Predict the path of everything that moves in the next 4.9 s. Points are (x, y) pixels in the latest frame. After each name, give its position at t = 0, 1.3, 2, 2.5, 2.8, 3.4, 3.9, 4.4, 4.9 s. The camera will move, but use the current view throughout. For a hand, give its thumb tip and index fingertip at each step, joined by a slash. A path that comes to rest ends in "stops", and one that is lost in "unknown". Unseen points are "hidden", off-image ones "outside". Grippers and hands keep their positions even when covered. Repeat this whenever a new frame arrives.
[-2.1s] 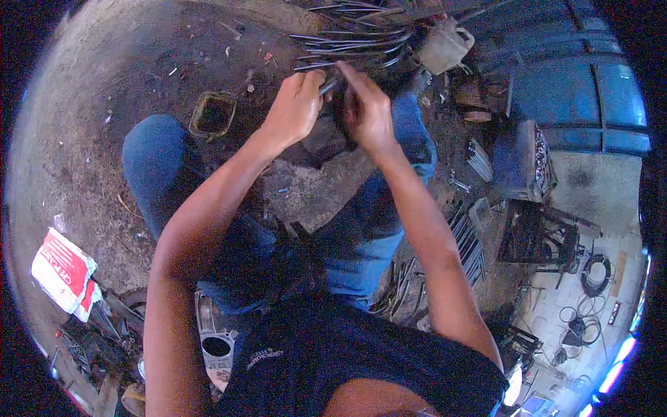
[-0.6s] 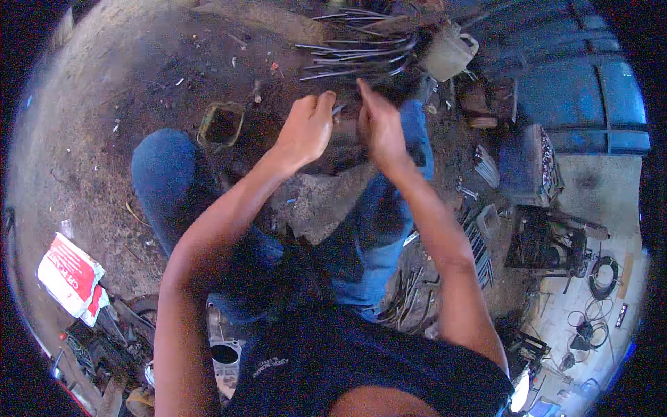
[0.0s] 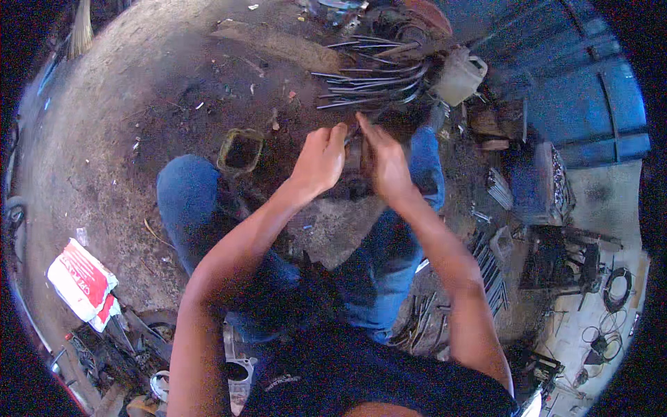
curved metal rod: (353, 133) (342, 113) (352, 115) (351, 117) (347, 117) (355, 114) (345, 124) (348, 124) (377, 110)
dark dirty rag: (356, 167) (349, 159) (338, 164) (355, 163) (351, 163) (365, 142) (350, 158) (358, 161) (387, 158)
left hand: (344, 128)/(339, 143) (329, 143)/(328, 112) (336, 117)/(331, 126) (340, 112)/(333, 134) (328, 142)/(326, 109) (341, 109)/(336, 132) (328, 148)/(327, 114) (336, 137)/(335, 120) (347, 120)/(350, 127)
right hand: (373, 148)/(364, 118) (365, 116)/(360, 71) (349, 146)/(342, 103) (368, 125)/(368, 83) (365, 120)/(368, 84) (385, 85)/(388, 80) (366, 109)/(365, 102) (374, 115)/(370, 102) (412, 108)/(412, 95)

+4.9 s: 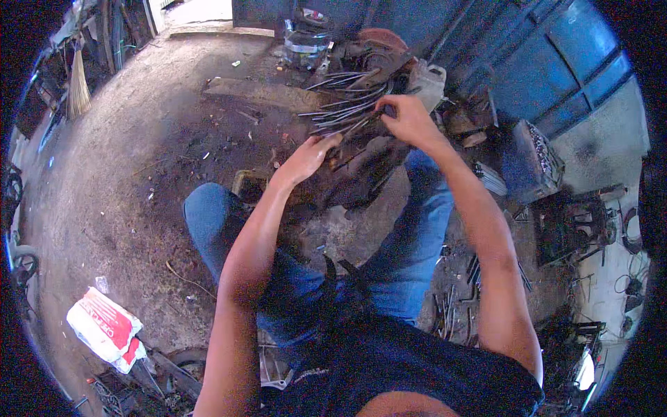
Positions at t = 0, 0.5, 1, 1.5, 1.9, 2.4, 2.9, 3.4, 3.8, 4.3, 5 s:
curved metal rod: (357, 126) (341, 128) (331, 129) (332, 132) (328, 135) (335, 131) (336, 128) (328, 125) (352, 110) (329, 114) (343, 120)
dark dirty rag: (373, 162) (348, 177) (342, 178) (344, 176) (338, 180) (344, 176) (349, 174) (340, 166) (356, 149) (340, 160) (348, 150)
left hand: (337, 137)/(341, 144) (330, 131)/(328, 137) (323, 137)/(322, 142) (326, 138)/(324, 143) (325, 140)/(323, 144) (326, 137)/(325, 146) (326, 138)/(325, 150) (322, 137)/(323, 143) (329, 131)/(328, 132) (326, 126)/(326, 139) (336, 131)/(333, 146)
right hand: (382, 118)/(381, 110) (355, 124)/(348, 112) (350, 125)/(342, 110) (348, 128)/(337, 118) (344, 139)/(332, 126) (346, 135)/(335, 121) (344, 130)/(334, 120) (342, 119)/(334, 110) (349, 116)/(339, 117) (334, 119)/(327, 120) (352, 113)/(345, 112)

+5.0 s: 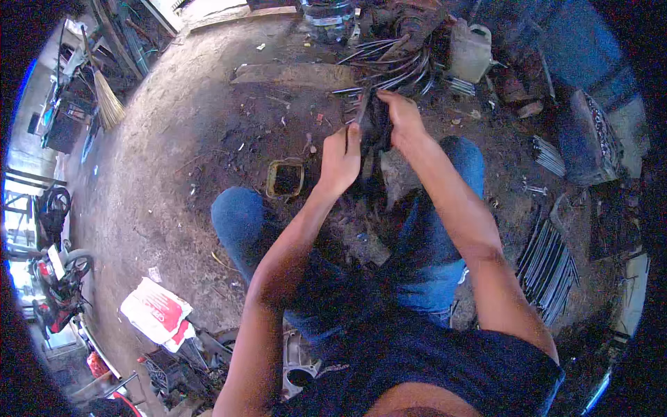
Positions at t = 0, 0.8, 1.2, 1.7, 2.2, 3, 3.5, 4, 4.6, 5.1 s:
curved metal rod: (362, 107) (356, 114) (345, 125) (353, 122) (362, 117) (354, 109) (356, 104) (359, 127) (379, 145) (331, 99)
dark dirty rag: (374, 141) (373, 162) (371, 174) (377, 171) (381, 161) (381, 157) (373, 160) (372, 161) (389, 155) (373, 169)
left hand: (352, 124)/(354, 140) (349, 143)/(347, 129) (344, 129)/(349, 144) (347, 131)/(346, 144) (349, 131)/(351, 146) (342, 125)/(348, 142) (344, 123)/(350, 142) (338, 119)/(336, 119) (345, 142)/(328, 147) (314, 122)/(315, 138)
right hand: (373, 97)/(365, 96) (366, 98)/(364, 91) (355, 115)/(355, 110) (356, 111)/(355, 105) (369, 98)/(367, 93) (376, 87)/(376, 84) (365, 107)/(356, 109) (361, 116)/(356, 117) (393, 106)/(390, 106) (360, 106)/(353, 96)

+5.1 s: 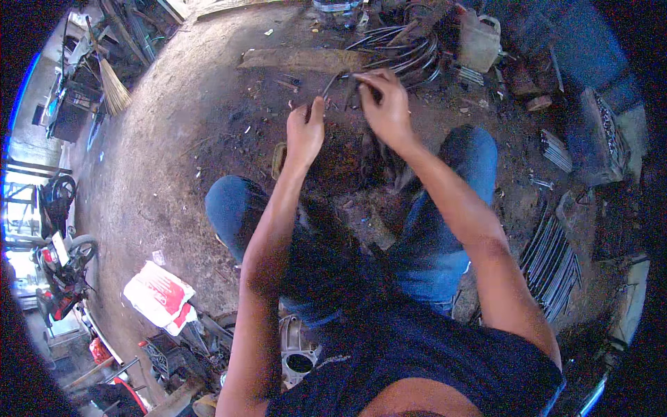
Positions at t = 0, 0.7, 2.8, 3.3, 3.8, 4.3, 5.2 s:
curved metal rod: (338, 78) (351, 98) (354, 80) (369, 95) (372, 98) (345, 87) (354, 103)
dark dirty rag: (379, 148) (368, 149) (388, 119) (382, 138) (382, 145) (366, 159) (373, 162)
left hand: (321, 101)/(322, 117) (346, 101)/(345, 119) (339, 97)/(343, 119) (356, 106)/(356, 120) (365, 107)/(364, 124) (341, 96)/(348, 113) (348, 105)/(352, 119)
right hand: (367, 86)/(360, 75) (367, 88)/(361, 80) (402, 60)/(398, 57) (375, 68)/(377, 71) (381, 73)/(384, 80) (356, 99)/(354, 86) (360, 95)/(363, 92)

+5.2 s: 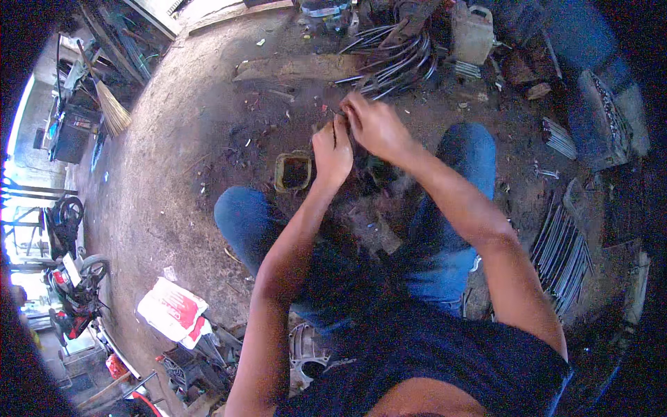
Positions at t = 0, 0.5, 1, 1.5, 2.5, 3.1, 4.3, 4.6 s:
curved metal rod: (347, 112) (353, 114) (338, 91) (352, 102) (375, 110) (363, 103) stops
dark dirty rag: (371, 170) (380, 166) (391, 128) (376, 147) (387, 139) (377, 152) stops
left hand: (341, 114)/(347, 127) (348, 116)/(350, 132) (324, 106)/(338, 126) (343, 113)/(352, 131) (366, 121)/(365, 136) (357, 113)/(361, 126) (348, 112)/(350, 119) (348, 110)/(352, 122)
right hand: (353, 103)/(355, 99) (362, 100)/(363, 99) (393, 71)/(383, 66) (356, 89)/(361, 83) (388, 79)/(381, 80) (367, 88)/(375, 80) (369, 91)/(368, 85) (369, 88)/(366, 81)

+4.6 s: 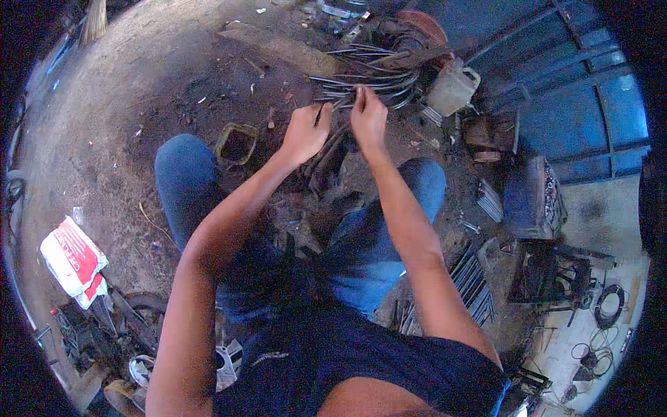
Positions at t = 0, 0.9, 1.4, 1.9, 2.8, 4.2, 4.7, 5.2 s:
dark dirty rag: (333, 156) (335, 154) (338, 149) (336, 153) (321, 163) (329, 158) (340, 149) (338, 153)
right hand: (356, 96)/(356, 88) (359, 93)/(356, 86) (363, 85)/(362, 77) (364, 94)/(360, 86) (343, 111)/(339, 95) (355, 103)/(354, 89) (359, 97)/(360, 84) (361, 93)/(358, 87)

